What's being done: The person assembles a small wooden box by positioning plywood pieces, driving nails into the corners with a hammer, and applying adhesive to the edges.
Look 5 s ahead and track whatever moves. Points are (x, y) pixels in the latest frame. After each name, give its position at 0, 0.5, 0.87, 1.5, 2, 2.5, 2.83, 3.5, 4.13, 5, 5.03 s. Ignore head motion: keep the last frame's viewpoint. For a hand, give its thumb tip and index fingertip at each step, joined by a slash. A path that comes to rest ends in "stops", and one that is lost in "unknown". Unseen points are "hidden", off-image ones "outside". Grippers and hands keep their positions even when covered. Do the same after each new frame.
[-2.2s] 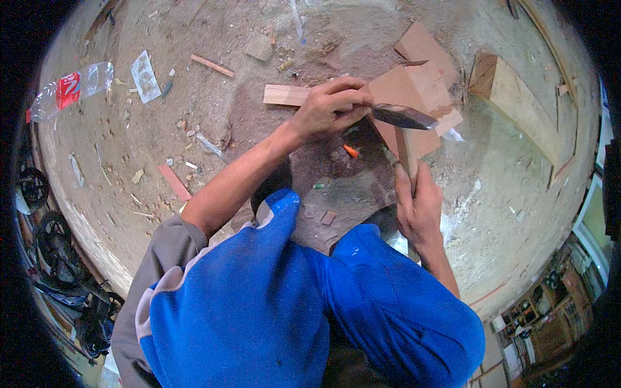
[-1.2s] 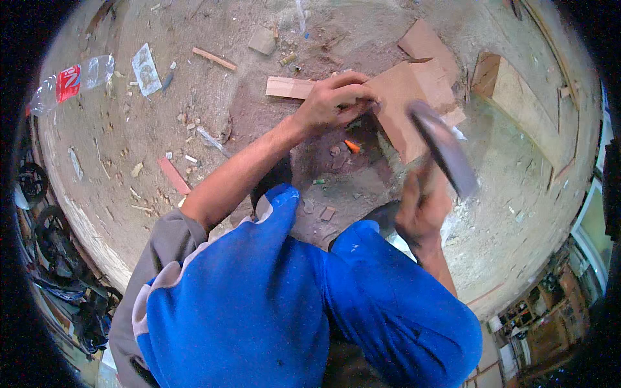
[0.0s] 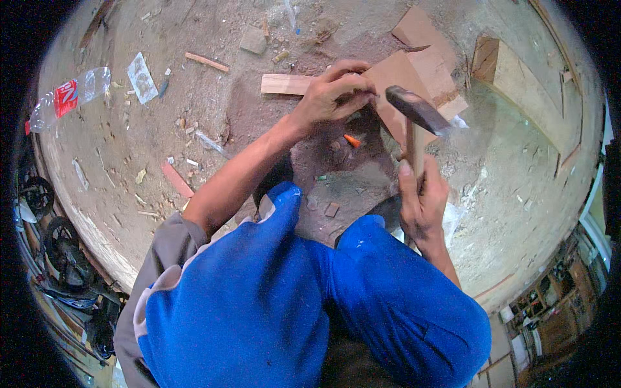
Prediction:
wooden-handled hammer: (415, 142) (417, 146) (408, 150) (446, 169) (438, 167) (457, 171) (408, 133) (446, 163) (443, 154) (444, 112) (445, 112)
rectangular plywood panel: (401, 85) (402, 88) (402, 92) (404, 99) (404, 98) (408, 100) (404, 94) (406, 101) (405, 104) (416, 81) (418, 80)
left hand: (370, 97)/(374, 85) (375, 102)/(376, 94) (371, 103)/(375, 94) (368, 96)/(372, 90) (373, 97)/(374, 90) (378, 94)/(374, 90) (375, 97)/(374, 92) (375, 100)/(373, 91) (378, 113)/(378, 68) (405, 136)/(379, 43) (407, 133)/(381, 42)
right hand: (406, 164)/(406, 162) (412, 163)/(410, 154) (403, 167)/(405, 158) (405, 166)/(408, 159) (404, 165)/(410, 143) (414, 159)/(415, 154) (409, 156)/(409, 154) (407, 157)/(411, 153) (429, 175)/(426, 166) (421, 144)/(425, 139) (423, 141)/(427, 136)

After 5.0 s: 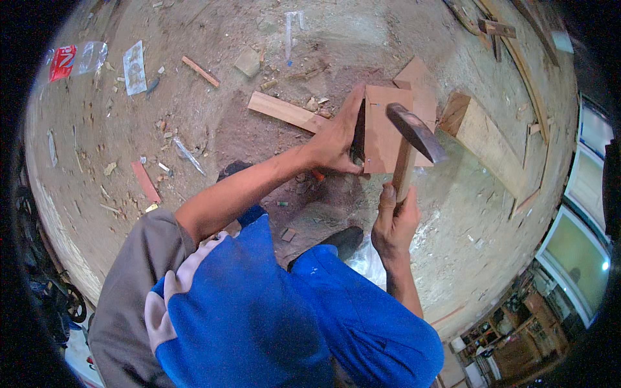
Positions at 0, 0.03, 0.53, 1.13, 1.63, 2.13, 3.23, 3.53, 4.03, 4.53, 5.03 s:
wooden-handled hammer: (406, 160) (407, 160) (392, 145) (454, 199) (399, 148) (455, 191) (444, 166) (449, 185) (455, 232) (431, 240) (434, 234)
small white glue bottle: (417, 186) (417, 186) (417, 186) (417, 186) (417, 186) (417, 186) (417, 186) (417, 186) (417, 186) (404, 198) (363, 240)
left hand: (367, 176)/(361, 91) (369, 174)/(362, 90) (372, 165)/(370, 90) (371, 165)/(372, 92) (368, 163)/(371, 91) (367, 164)/(372, 94) (365, 170)/(373, 103) (359, 164)/(363, 97) (365, 221)/(394, 207) (380, 193)/(398, 187) (331, 237)/(356, 233)
right hand: (381, 186)/(385, 182) (382, 184)/(387, 180) (386, 180)/(386, 184) (416, 192)/(400, 194) (393, 175)/(387, 184) (411, 184)/(396, 196) (391, 185)/(385, 186) (382, 173)/(382, 181) (423, 230)/(419, 236) (406, 240)/(406, 243) (374, 219)/(384, 213)

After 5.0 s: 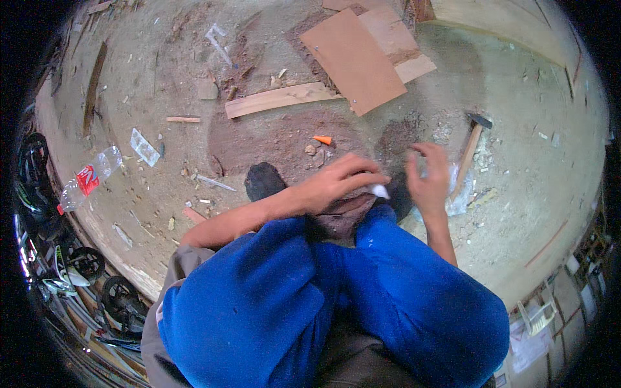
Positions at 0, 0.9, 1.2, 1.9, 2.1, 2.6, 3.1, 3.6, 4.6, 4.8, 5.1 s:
small white glue bottle: (376, 189) (312, 156) (316, 163) (321, 170) (314, 171) (319, 167) (325, 172) (322, 165) (342, 151) stops
orange glue cap: (323, 140) (324, 152) (339, 153) (364, 150) (370, 149) (385, 147) (355, 156) (348, 158) (378, 148) stops
left hand: (364, 197)/(385, 182) (310, 168)/(307, 145) (315, 176)/(314, 151) (318, 183)/(327, 160) (316, 183)/(321, 161) (319, 179)/(323, 157) (324, 185)/(330, 163) (323, 171)/(334, 152) (340, 144)/(349, 137) stops
right hand: (411, 158)/(418, 146) (330, 154)/(331, 143) (340, 151)/(328, 143) (351, 154)/(355, 155) (404, 134)/(397, 144) (382, 153)/(379, 140) (348, 166)/(353, 146) (357, 158)/(356, 148) (424, 136)/(426, 132) (414, 139)/(424, 131) (401, 147)/(407, 137)

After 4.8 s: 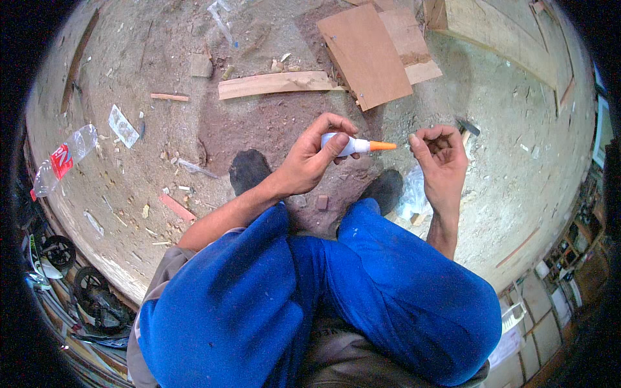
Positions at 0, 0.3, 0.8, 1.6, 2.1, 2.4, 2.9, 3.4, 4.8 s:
wooden-handled hammer: (466, 137) (466, 137) (466, 137) (466, 137) (466, 137) (466, 137) (466, 137) (461, 151) (488, 126)
small white glue bottle: (345, 145) (347, 147) (350, 148) (370, 144) (374, 143) (367, 148) (347, 124) (328, 105) (330, 109)
orange glue cap: (382, 146) (384, 148) (376, 149) (404, 134) (392, 140) (385, 147) (351, 131) (335, 110) (334, 113)
left hand: (346, 138)/(353, 132) (347, 139)/(354, 133) (351, 142)/(356, 133) (366, 147)/(365, 132) (367, 152)/(374, 135) (357, 155)/(367, 140) (339, 133)/(344, 117) (322, 117)/(319, 95) (333, 45)/(325, 33)
right hand: (413, 139)/(424, 132) (401, 146)/(407, 136) (385, 147)/(384, 145) (414, 138)/(415, 133) (402, 141)/(402, 136) (392, 147)/(390, 142) (391, 155)/(401, 136) (450, 152)/(460, 159) (475, 145)/(477, 136)

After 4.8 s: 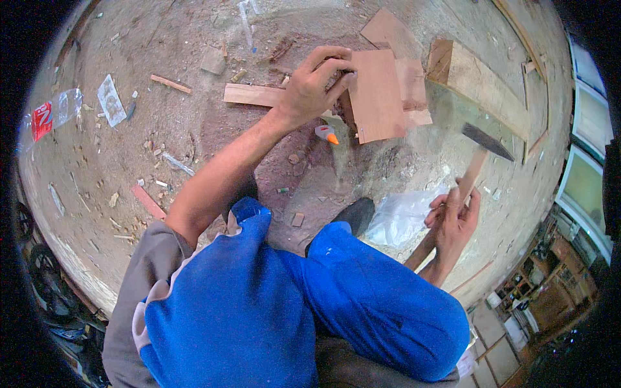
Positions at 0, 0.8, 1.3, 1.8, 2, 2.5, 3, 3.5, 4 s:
wooden-handled hammer: (471, 177) (392, 127) (415, 143) (418, 147) (422, 145) (408, 145) (408, 148) (402, 151) (412, 154)
rectangular plywood panel: (376, 95) (377, 99) (398, 104) (404, 102) stops
left hand: (351, 78)/(349, 65) (358, 112)/(350, 52) (378, 118)/(362, 68) (386, 119)/(366, 73) (384, 113)/(364, 72) (385, 111)/(363, 73) (385, 114)/(368, 77) (374, 87)/(373, 87) (378, 82)/(366, 92)
right hand: (452, 187)/(454, 180) (389, 149)/(381, 147) (419, 155)/(397, 150) (421, 156)/(401, 156) (418, 154)/(396, 155) (411, 153)/(391, 157) (408, 158)/(390, 165) (390, 168)/(391, 168) (389, 169)/(393, 169)

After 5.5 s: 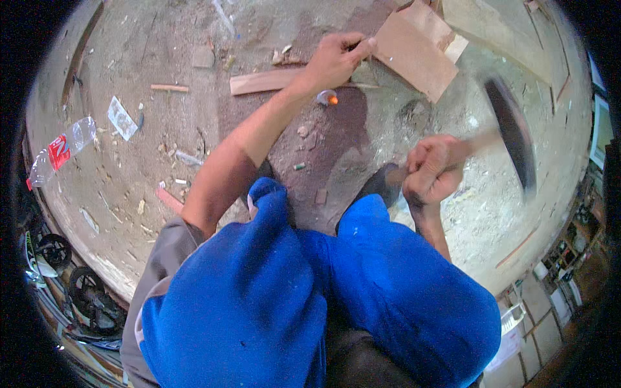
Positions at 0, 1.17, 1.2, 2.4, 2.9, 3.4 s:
wooden-handled hammer: (474, 145) (406, 106) (415, 110) (410, 123) (469, 141) (476, 166)
rectangular plywood panel: (413, 56) (411, 59) (413, 62) (416, 83) (419, 87) (418, 79)
left hand: (372, 45)/(367, 58) (368, 47)/(361, 62) (368, 48)/(361, 62) (384, 60)/(373, 77) (390, 69)/(379, 85) (397, 109)/(402, 124)
right hand: (416, 139)/(413, 138) (397, 130)/(396, 144) (399, 131)/(396, 148) (408, 135)/(395, 144) (459, 149)/(443, 148) (470, 173)/(459, 165)

